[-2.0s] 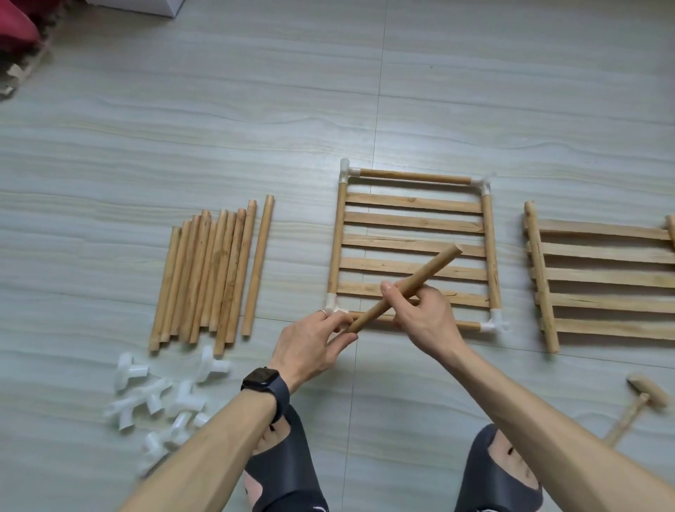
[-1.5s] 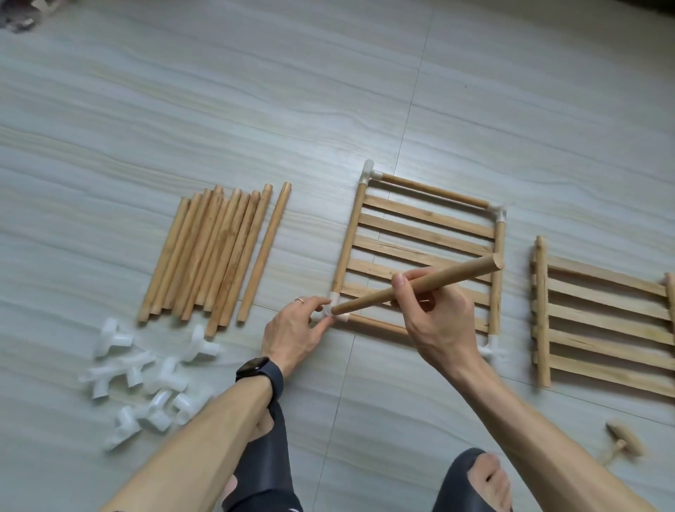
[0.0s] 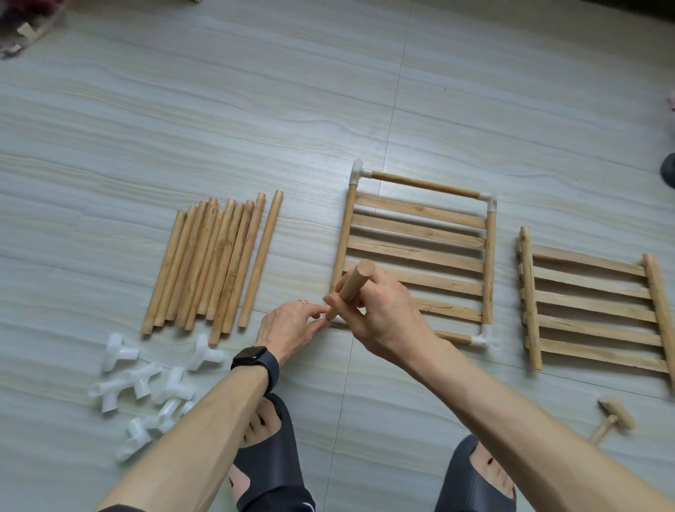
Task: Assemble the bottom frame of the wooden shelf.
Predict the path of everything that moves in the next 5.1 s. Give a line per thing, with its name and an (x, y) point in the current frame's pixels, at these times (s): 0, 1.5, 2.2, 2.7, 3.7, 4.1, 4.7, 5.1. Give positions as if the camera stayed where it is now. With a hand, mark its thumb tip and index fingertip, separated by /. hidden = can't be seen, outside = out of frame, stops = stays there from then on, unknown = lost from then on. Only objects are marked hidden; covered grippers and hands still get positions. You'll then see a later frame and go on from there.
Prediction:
wooden post: (348, 291) (329, 294) (326, 299) (329, 302) (347, 267) stops
wooden post: (262, 259) (262, 259) (262, 259) (262, 259) (262, 259) (276, 250) (466, 52) outside
left hand: (329, 313)/(328, 310) (380, 225)/(372, 258) (364, 235)/(360, 266) (366, 232)/(356, 262) (298, 251)/(289, 246) (264, 297)/(268, 285) (375, 155)/(378, 117) (532, 286)/(558, 276)
right hand: (331, 295)/(344, 297) (394, 348)/(382, 307) (397, 352)/(381, 309) (392, 356)/(380, 313) (377, 307)/(389, 265) (372, 335)/(380, 289) (437, 307)/(435, 297) outside/(669, 274)

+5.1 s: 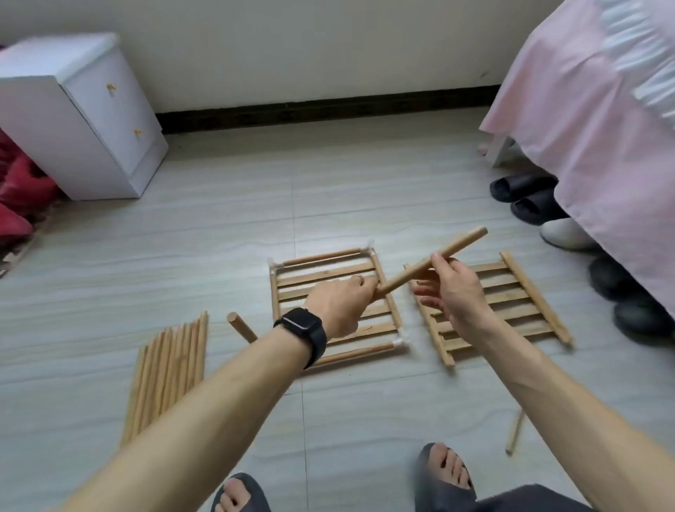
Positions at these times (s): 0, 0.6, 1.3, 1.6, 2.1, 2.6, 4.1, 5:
wooden post: (424, 266) (454, 312) (445, 323) (440, 324) (426, 340) (421, 336) (421, 319) (416, 314)
left hand: (354, 302)/(368, 290) (348, 357)/(359, 343) (345, 365)/(366, 344) (349, 366)/(364, 344) (345, 369)/(364, 344) (345, 368)/(365, 343) (364, 364)/(357, 326) (349, 359)/(340, 346)
right hand: (433, 252)/(420, 266) (475, 285)/(468, 298) (463, 297)/(459, 309) (453, 298)/(452, 310) (430, 325)/(428, 335) (425, 316)/(425, 325) (422, 302)/(422, 312) (417, 294)/(418, 304)

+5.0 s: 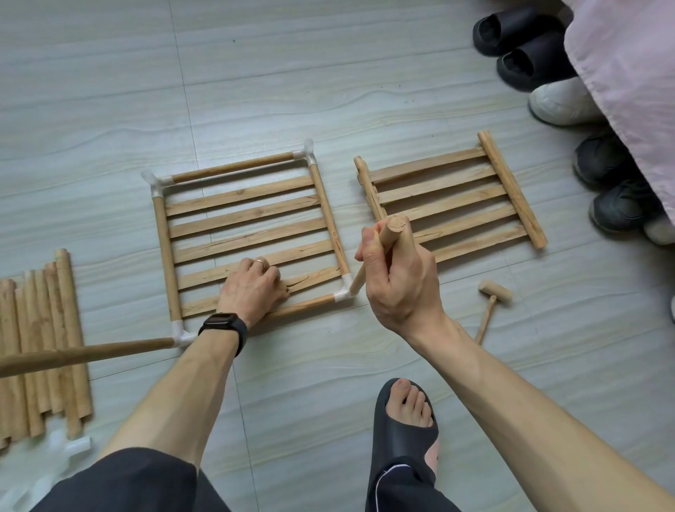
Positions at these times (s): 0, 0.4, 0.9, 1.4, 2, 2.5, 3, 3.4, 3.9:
slatted wooden frame with white corner connectors: (249, 243) (249, 243) (243, 237) (244, 230) (234, 241) stops
wooden post: (80, 355) (80, 355) (96, 360) (87, 333) (104, 364) (83, 368) (96, 361) (89, 362) (89, 362)
wooden post: (373, 259) (371, 257) (373, 250) (366, 231) (359, 222) (358, 224) stops
left hand: (287, 294)/(274, 278) (286, 287)/(282, 285) (281, 277)/(281, 274) (292, 274)/(270, 240) (282, 261)/(276, 242) (296, 276)/(288, 261) (288, 262)/(290, 257) (293, 276)/(291, 259) (294, 270)/(295, 264)
right hand: (375, 226)/(375, 237) (372, 224)/(374, 235) (373, 219)/(374, 229) (362, 194)/(366, 206) (355, 187)/(359, 198) (354, 190)/(358, 199) (354, 191)/(358, 201) (355, 192)/(359, 201) (353, 197)/(359, 208)

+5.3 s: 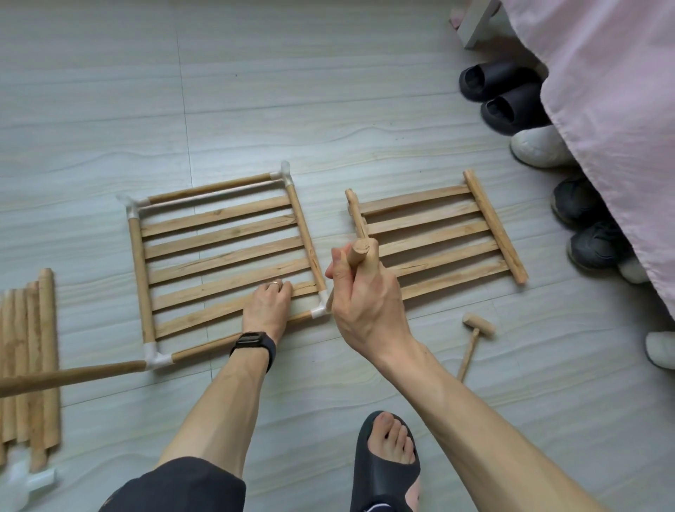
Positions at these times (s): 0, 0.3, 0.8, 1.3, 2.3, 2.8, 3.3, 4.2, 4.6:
slatted wooden frame with white corner connectors: (226, 262) (228, 263) (228, 265) (207, 277) (208, 250) (207, 224) (198, 272) (231, 283) (238, 295)
wooden post: (65, 377) (64, 369) (52, 375) (21, 416) (272, 338) (319, 227) (321, 196) (279, 129) (269, 132)
wooden post: (345, 277) (343, 285) (342, 289) (335, 282) (285, 113) (212, 53) (79, 86) (26, 142) (17, 177)
left hand: (279, 298)/(285, 289) (277, 311)/(287, 292) (277, 309)/(290, 292) (164, 246)/(170, 236) (157, 305)/(163, 282) (194, 316)/(201, 300) (206, 321)/(215, 312) (157, 315)/(140, 303) (170, 330)/(155, 324)
right hand: (339, 246)/(344, 252) (334, 254)/(342, 263) (335, 261)/(339, 267) (325, 216)/(332, 219) (291, 308)/(299, 314) (327, 218)/(340, 200) (270, 302)/(305, 291) (330, 294)/(331, 284) (335, 295)/(335, 279)

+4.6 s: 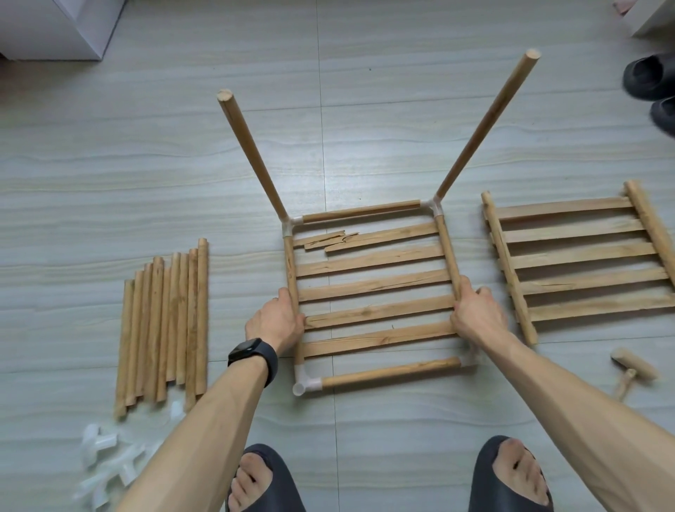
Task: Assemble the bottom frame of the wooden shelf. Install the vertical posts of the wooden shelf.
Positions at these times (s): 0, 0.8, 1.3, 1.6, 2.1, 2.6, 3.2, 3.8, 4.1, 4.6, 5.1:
slatted wooden frame with white corner connectors: (374, 288) (385, 272) stops
wooden post: (486, 126) (503, 121) stops
wooden post: (254, 157) (270, 134) stops
wooden post: hidden hidden hidden hidden hidden hidden hidden hidden hidden (158, 315) (337, 318)
long wooden dowel: (201, 316) (201, 316) (201, 316) (201, 316) (201, 316) (211, 305) (222, 308) (245, 321) (227, 327) stops
long wooden dowel: (191, 329) (191, 329) (191, 329) (191, 329) (191, 329) (199, 318) (206, 328) stops
left hand: (300, 310)/(287, 303) (305, 258)/(306, 241) (321, 252)/(314, 225) (321, 259)/(315, 229) (210, 343)/(191, 327) (218, 338)/(203, 341) (231, 333)/(228, 336) (253, 348)/(249, 349) (212, 340)/(193, 338) (152, 357)/(144, 347) (307, 345)/(304, 324)
right hand: (463, 303)/(462, 285) (402, 297)/(405, 266) (408, 287)/(413, 259) (412, 281)/(417, 254) (314, 350)/(314, 307) (314, 341)/(315, 300) (314, 343)/(318, 303) (314, 341)/(328, 304) (318, 352)/(327, 306) (321, 353)/(329, 307) (342, 283)/(340, 309)

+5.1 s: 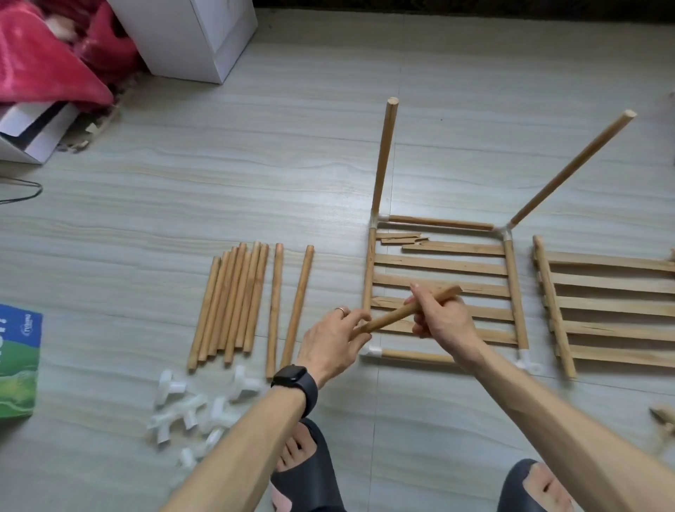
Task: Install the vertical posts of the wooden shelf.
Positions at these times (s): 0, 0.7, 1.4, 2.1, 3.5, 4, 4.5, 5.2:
wooden post: (401, 312) (415, 341) (392, 338) (375, 333) (364, 345) (390, 341) (368, 341) (368, 341)
wooden post: (255, 298) (255, 298) (255, 298) (255, 298) (255, 298) (255, 298) (255, 298) (325, 222)
left hand: (369, 333)/(368, 315) (360, 342)/(366, 338) (361, 351)/(369, 341) (343, 340)/(356, 332) (428, 289)/(411, 311) (439, 299)/(425, 324) (261, 316)/(256, 316) (315, 269)/(306, 273)
right hand: (413, 281)/(405, 304) (416, 327)/(417, 341) (382, 335)/(388, 339) (372, 348)/(371, 349) (432, 377)/(421, 351) (431, 379)/(421, 354) (390, 350)/(390, 315) (408, 310)/(415, 304)

